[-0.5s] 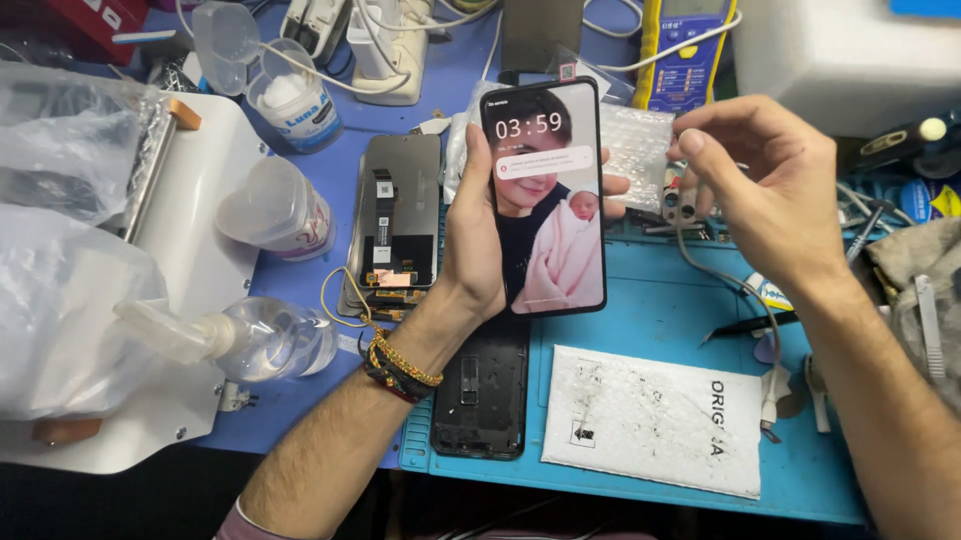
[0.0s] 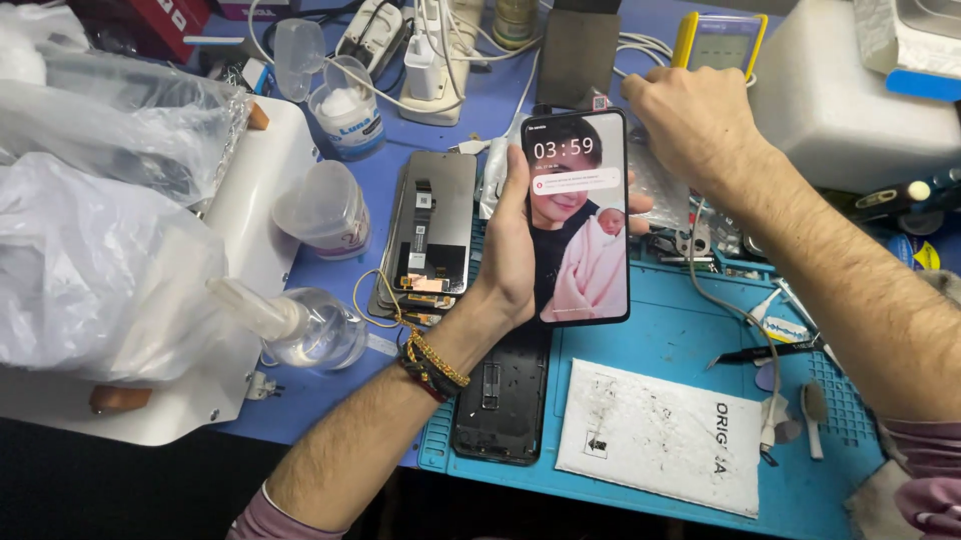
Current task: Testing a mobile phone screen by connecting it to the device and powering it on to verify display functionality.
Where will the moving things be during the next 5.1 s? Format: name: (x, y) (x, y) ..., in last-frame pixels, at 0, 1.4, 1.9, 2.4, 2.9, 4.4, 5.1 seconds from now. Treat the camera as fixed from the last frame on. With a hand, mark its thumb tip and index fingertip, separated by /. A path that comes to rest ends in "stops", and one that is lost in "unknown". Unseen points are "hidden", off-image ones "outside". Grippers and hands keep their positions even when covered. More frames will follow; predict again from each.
black smartphone: (577, 218) (588, 221) (608, 221) (613, 221) (616, 220) (605, 223) (605, 223)
white charging cable: (661, 52) (687, 153) hidden hidden hidden (917, 220) (960, 243)
dirty gray rag: (908, 405) (908, 405) (908, 405) (908, 405) outside (914, 410) (914, 410)
left hand: (514, 143)/(628, 174) (536, 160)/(644, 189) (569, 170)/(653, 194) (582, 176)/(652, 196) (581, 176)/(656, 199) (561, 164)/(653, 193) (561, 166)/(655, 195)
right hand: (660, 107)/(648, 96) (738, 174)/(789, 220) outside (911, 436)/(918, 424) (919, 320)/(930, 295) outside outside

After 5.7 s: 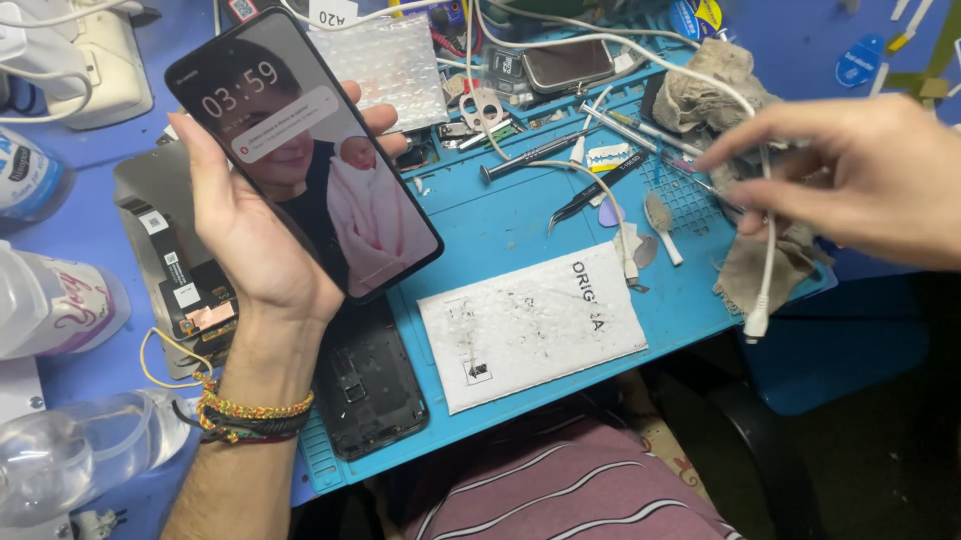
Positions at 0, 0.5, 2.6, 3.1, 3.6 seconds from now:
black smartphone: (305, 154) (306, 157) (313, 168) (311, 177) (307, 165)
white charging cable: (698, 78) (636, 95) stops
white charging cable: (631, 31) (631, 31) hidden (654, 6) (614, 14)
left hand: (178, 119)/(330, 81) (176, 116)/(332, 81) (173, 117)/(359, 90) (173, 123)/(358, 97) (167, 116)/(352, 86)
right hand: (742, 197)/(708, 160) (745, 54)/(737, 33) unknown

